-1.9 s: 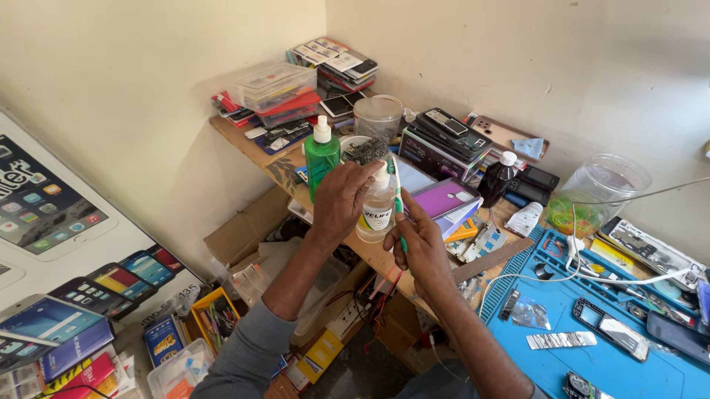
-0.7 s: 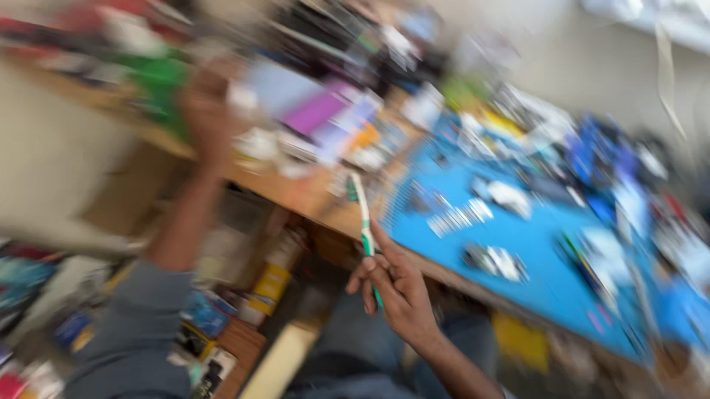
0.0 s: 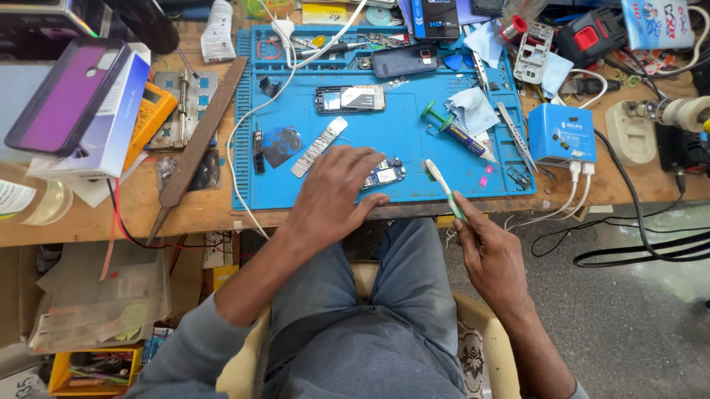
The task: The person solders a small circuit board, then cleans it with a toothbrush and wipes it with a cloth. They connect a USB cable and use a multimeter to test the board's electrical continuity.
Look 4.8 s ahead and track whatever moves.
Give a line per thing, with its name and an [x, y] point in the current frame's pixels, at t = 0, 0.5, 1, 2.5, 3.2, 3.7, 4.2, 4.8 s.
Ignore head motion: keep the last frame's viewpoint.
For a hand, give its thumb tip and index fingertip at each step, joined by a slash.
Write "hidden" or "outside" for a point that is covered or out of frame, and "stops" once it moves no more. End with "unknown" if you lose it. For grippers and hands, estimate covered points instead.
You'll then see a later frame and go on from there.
green and white toothbrush: [449, 197] [428, 210] [426, 211] [423, 204] [493, 114] stops
left hand: [372, 199]/[370, 161] [378, 204]/[371, 157] [377, 206]/[369, 163] [376, 199]/[368, 160] [376, 190]/[362, 157] [362, 169]/[356, 162] [361, 168]/[354, 162] [366, 197]/[358, 168]
right hand: [457, 225]/[459, 193] [444, 237]/[432, 203] [448, 239]/[433, 208] [457, 224]/[438, 198] [412, 185]/[412, 161] [394, 183]/[393, 169] [395, 166]/[387, 175] [455, 153]/[461, 133]

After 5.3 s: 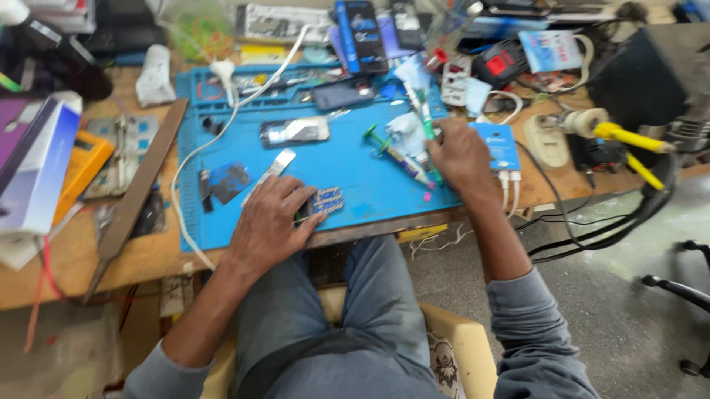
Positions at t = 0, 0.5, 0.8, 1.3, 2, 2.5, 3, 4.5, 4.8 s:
green and white toothbrush: [428, 131] [412, 191] [382, 214] [359, 227] [362, 224] [362, 230] [362, 233] [353, 211] [352, 213]
right hand: [430, 142]/[437, 125] [433, 210]/[423, 183] [408, 244]/[391, 212] [388, 246]/[363, 216] [391, 244]/[366, 211] [391, 247]/[366, 215] [386, 249]/[364, 219] [382, 239]/[361, 212] [383, 245]/[363, 215]

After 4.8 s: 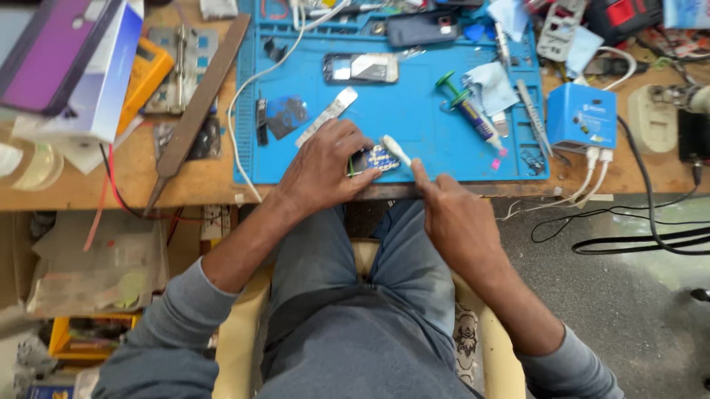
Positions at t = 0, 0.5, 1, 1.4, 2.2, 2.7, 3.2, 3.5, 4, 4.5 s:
green and white toothbrush: [415, 166] [547, 46] [518, 72] stops
small blue circuit board: [372, 160] [374, 150] [372, 155] [367, 160] [368, 161] [376, 158] [372, 187] [374, 165] [374, 164] [392, 170]
light blue wiping cloth: [490, 88] [490, 88] [475, 108] [390, 162] [391, 164] [476, 168] [457, 169] [439, 170] [448, 136] [454, 124]
left hand: [373, 173]/[367, 148] [374, 164]/[368, 137] [376, 171]/[370, 142] [379, 175]/[371, 147] [378, 175]/[370, 149] [378, 177]/[376, 149] [372, 206]/[371, 184] [376, 182]/[373, 161] [377, 181]/[377, 155] [378, 166]/[383, 156]
right hand: [434, 207]/[418, 172] [526, 80]/[544, 38] [488, 100]/[480, 90] [384, 199]/[389, 149] [407, 169]/[389, 151] [485, 166]/[476, 149] [467, 179]/[466, 156] [438, 171]/[441, 155] [455, 153]/[449, 115] [408, 180]/[414, 154]

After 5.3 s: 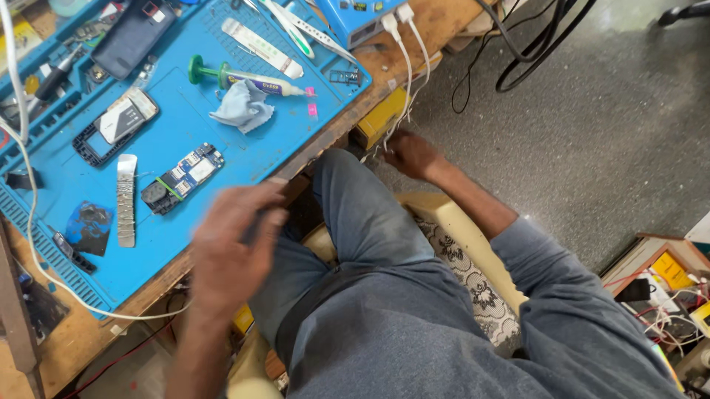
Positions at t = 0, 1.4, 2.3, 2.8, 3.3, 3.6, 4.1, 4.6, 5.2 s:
small blue circuit board: [183, 178] [183, 178] [206, 159] [199, 186] [200, 202] [199, 207] [208, 217] [107, 211] [198, 173]
white multi-head USB cable: [390, 142] [389, 201] [324, 164] [270, 155] [279, 161] [278, 167] [287, 179] [127, 61] outside
left hand: [277, 213]/[275, 182] [417, 269]/[422, 262] [232, 160]/[212, 124] [233, 160]/[228, 136] [241, 165]/[239, 142] [243, 169]/[242, 146] [256, 176]/[256, 156] [151, 143]/[133, 119] [208, 116]/[175, 115]
right hand: [381, 154]/[386, 147] [427, 193]/[404, 190] [332, 143]/[321, 144] [277, 154]/[271, 144] [272, 162]/[264, 146] [273, 167]/[263, 151] [283, 179]/[270, 163] [333, 69]/[315, 55] outside

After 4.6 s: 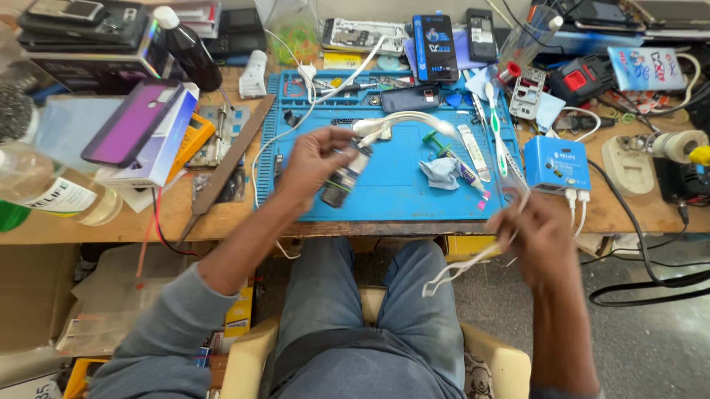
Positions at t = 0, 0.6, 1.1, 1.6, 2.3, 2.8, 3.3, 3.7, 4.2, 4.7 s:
small blue circuit board: [345, 175] [387, 193] stops
white multi-head USB cable: [410, 116] [426, 58] [382, 67] [406, 95] stops
orange multimeter: [193, 140] [193, 140] [193, 140] [193, 140] [193, 140] [193, 140] [190, 137] [256, 179] [314, 216] [287, 180]
purple phone case: [133, 122] [133, 122] [133, 122] [133, 122] [131, 120] [144, 91] [124, 52] [157, 127] stops
white and blue flat box: [162, 142] [162, 142] [162, 142] [162, 142] [165, 131] [157, 97] [143, 65] [194, 132] [187, 143] [187, 143]
long rusty metal file: [234, 156] [234, 156] [234, 156] [231, 156] [244, 167] stops
left hand: [359, 156]/[360, 138] [390, 165]/[369, 150] [354, 127]/[358, 121] [217, 209]/[205, 187] [185, 185]/[168, 142] [132, 146]/[140, 104] [135, 129]/[124, 79] [199, 187]/[201, 155] [270, 244]/[272, 219] [301, 262]/[294, 222]
right hand: [504, 199]/[494, 183] [459, 50]/[463, 48] [411, 51]/[416, 32] [362, 159]/[356, 134] [409, 234]/[404, 213] [265, 174]/[241, 165] [225, 127]/[177, 121] [298, 162]/[237, 163] [345, 195]/[293, 209] [303, 186]/[306, 176]

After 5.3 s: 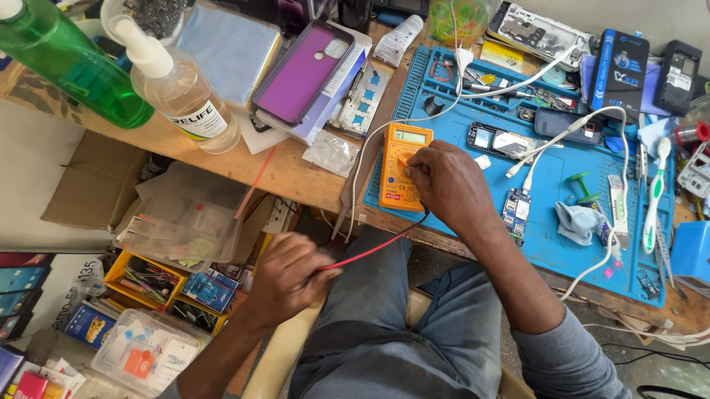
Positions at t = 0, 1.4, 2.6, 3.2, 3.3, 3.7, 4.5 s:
red multimeter probe with lead: [322, 268] [348, 352] [466, 190] [462, 190] [462, 191] [464, 193] [408, 271]
black multimeter probe with lead: hidden [363, 308] [544, 218] [535, 224] [535, 225] [533, 224] [523, 234]
left hand: [334, 275]/[324, 266] [370, 328]/[376, 301] [489, 198]/[488, 188] [485, 202]/[483, 195] [484, 203]/[482, 196] [481, 201]/[483, 194] [449, 251]/[448, 243]
right hand: [409, 169]/[415, 166] [368, 367]/[359, 338] [523, 207]/[521, 202] [513, 212]/[511, 208] [512, 212]/[510, 209] [513, 212]/[512, 208] [497, 211]/[496, 200]

